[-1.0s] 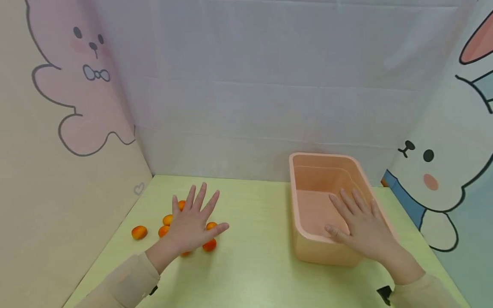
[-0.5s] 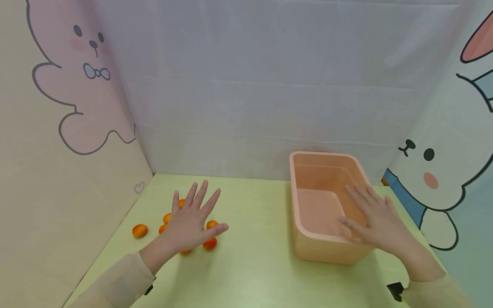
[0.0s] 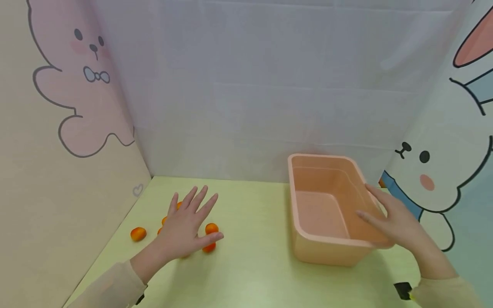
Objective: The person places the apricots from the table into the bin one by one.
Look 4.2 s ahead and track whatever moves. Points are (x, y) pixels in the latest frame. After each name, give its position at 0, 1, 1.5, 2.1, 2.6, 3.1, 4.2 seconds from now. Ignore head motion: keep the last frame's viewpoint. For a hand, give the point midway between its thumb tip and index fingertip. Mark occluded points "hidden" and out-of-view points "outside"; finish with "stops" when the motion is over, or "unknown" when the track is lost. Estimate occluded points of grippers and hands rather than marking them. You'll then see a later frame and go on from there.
pink plastic bin: (334, 210) (334, 210) (334, 210) (331, 210) (315, 213) (299, 215) (277, 219)
left hand: (218, 215) (198, 221) (185, 222) (170, 222) (158, 221) (144, 222) (132, 218)
right hand: (359, 197) (376, 199) (375, 201) (370, 204) (355, 206) (339, 210) (315, 213)

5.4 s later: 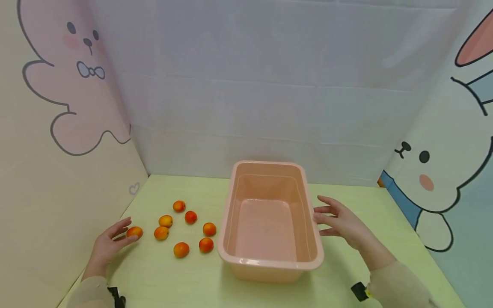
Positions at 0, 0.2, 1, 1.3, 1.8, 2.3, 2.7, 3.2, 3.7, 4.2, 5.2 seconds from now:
orange apricot: (135, 233) (135, 233) (135, 232) (133, 233) (134, 230) (150, 206) (177, 192) (214, 169) (246, 152) (277, 152) (281, 189)
left hand: (132, 227) (133, 228) (134, 231) (134, 232) (134, 228) (149, 206) (175, 191) (213, 169) (246, 152) (277, 151) (282, 188)

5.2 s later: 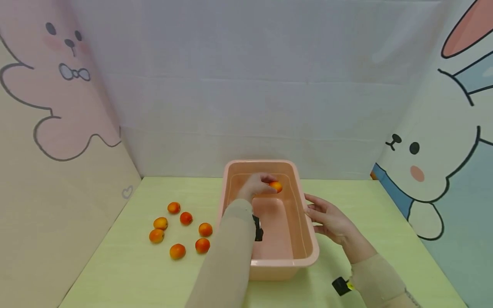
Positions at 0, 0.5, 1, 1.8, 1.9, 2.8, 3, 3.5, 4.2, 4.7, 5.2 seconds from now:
orange apricot: (275, 187) (275, 194) (277, 195) (278, 209) stops
left hand: (276, 186) (276, 194) (278, 195) (281, 169) (282, 164) (287, 139) (279, 139) (238, 145) (185, 172) (164, 196) (154, 215)

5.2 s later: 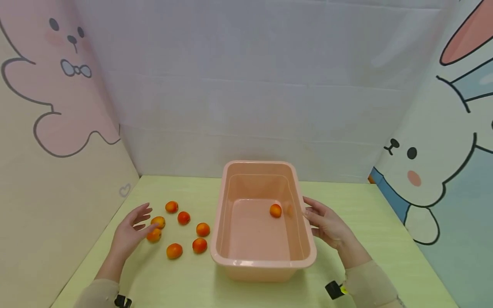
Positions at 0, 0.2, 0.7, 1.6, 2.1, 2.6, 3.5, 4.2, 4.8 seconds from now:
orange apricot: (154, 235) (154, 235) (154, 235) (154, 235) (152, 236) (146, 222) (168, 192) (192, 173) (222, 153)
left hand: (152, 213) (152, 216) (155, 226) (153, 232) (152, 233) (146, 220) (167, 191) (192, 172) (222, 154)

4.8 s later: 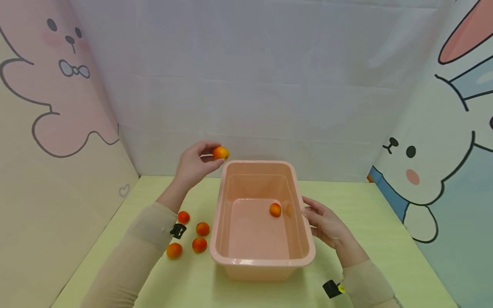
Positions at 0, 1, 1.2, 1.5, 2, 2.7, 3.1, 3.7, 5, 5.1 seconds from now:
orange apricot: (221, 153) (269, 154) (269, 159) (268, 168) (267, 174) (263, 184) (237, 197) stops
left hand: (221, 153) (270, 155) (269, 160) (268, 168) (268, 175) (265, 185) (265, 182) (278, 163) (245, 132) (239, 134)

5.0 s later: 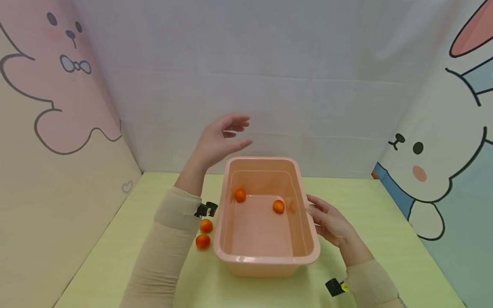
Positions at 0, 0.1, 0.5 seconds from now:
left hand: (249, 129) (242, 131) (219, 142)

